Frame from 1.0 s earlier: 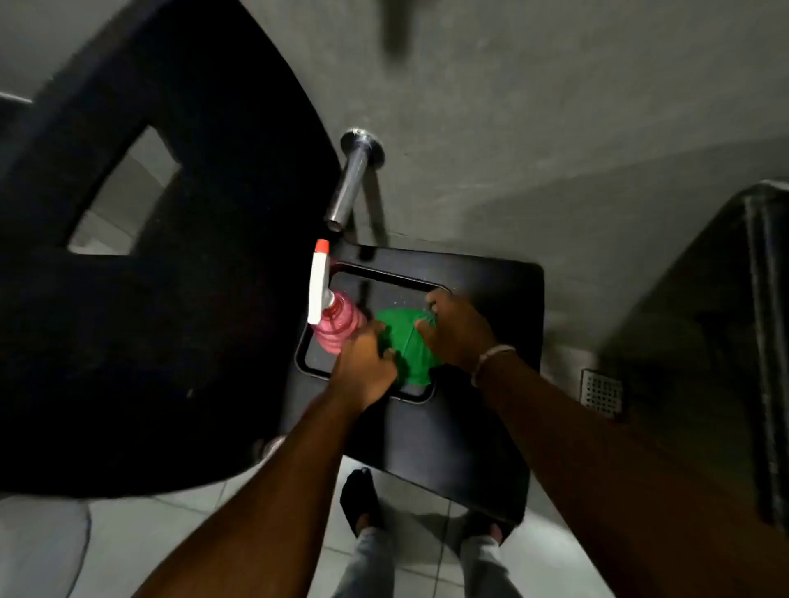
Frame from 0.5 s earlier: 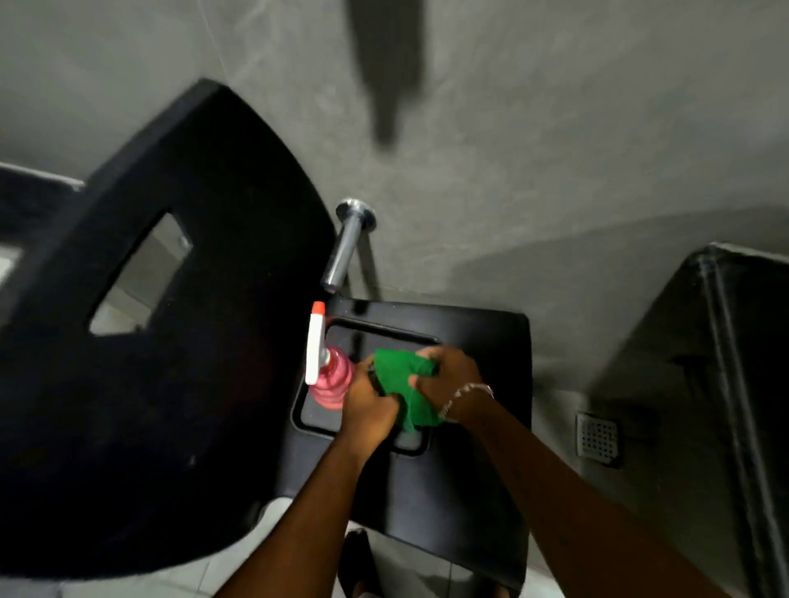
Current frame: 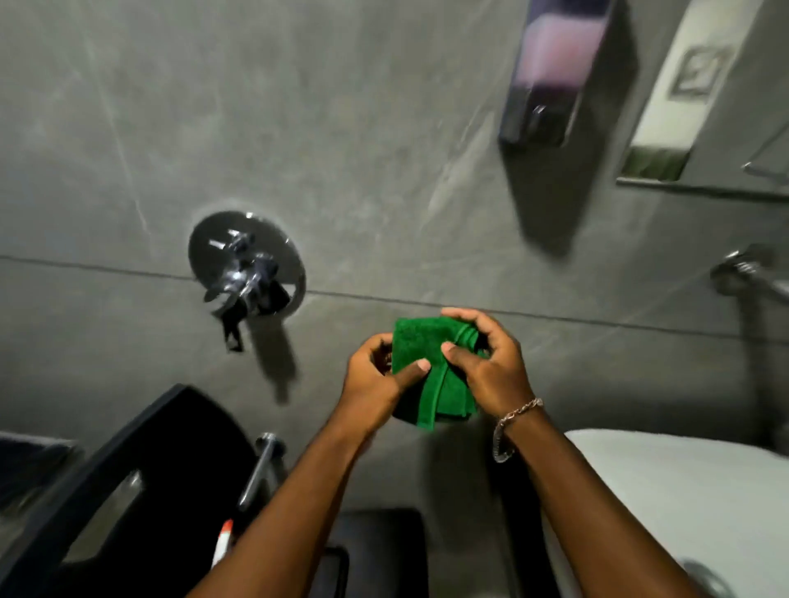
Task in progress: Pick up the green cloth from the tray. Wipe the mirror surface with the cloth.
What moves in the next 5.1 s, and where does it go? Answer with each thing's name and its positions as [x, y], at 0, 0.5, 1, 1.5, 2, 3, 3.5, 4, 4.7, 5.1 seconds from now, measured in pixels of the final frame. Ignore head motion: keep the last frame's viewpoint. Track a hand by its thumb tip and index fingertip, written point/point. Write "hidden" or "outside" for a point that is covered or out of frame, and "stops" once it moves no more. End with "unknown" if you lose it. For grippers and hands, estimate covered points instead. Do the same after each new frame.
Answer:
green cloth: [435, 369] outside outside outside outside outside outside outside outside outside
left hand: [422, 370]/[412, 347] outside outside outside outside unknown
right hand: [444, 351]/[443, 320] outside outside outside outside outside outside outside outside outside

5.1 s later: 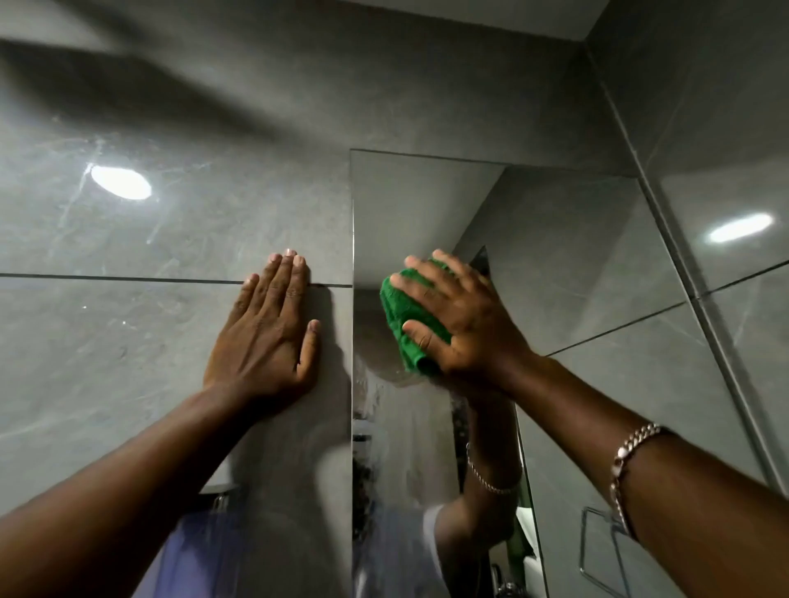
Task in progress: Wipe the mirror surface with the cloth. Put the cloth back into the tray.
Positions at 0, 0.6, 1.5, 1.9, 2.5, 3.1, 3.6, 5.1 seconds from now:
green cloth: [414, 311] [407, 435] outside outside outside [746, 517] [635, 251] hidden
left hand: [318, 324]/[298, 258] [323, 340]/[300, 269] [357, 392]/[317, 328] [393, 447]/[354, 372] [513, 415]/[482, 336] [606, 349]/[577, 275] [548, 242]/[527, 179] unknown
right hand: [409, 314]/[402, 267] [399, 458]/[377, 397] outside outside outside/[506, 533] [746, 492]/outside [635, 235]/[665, 228] unknown

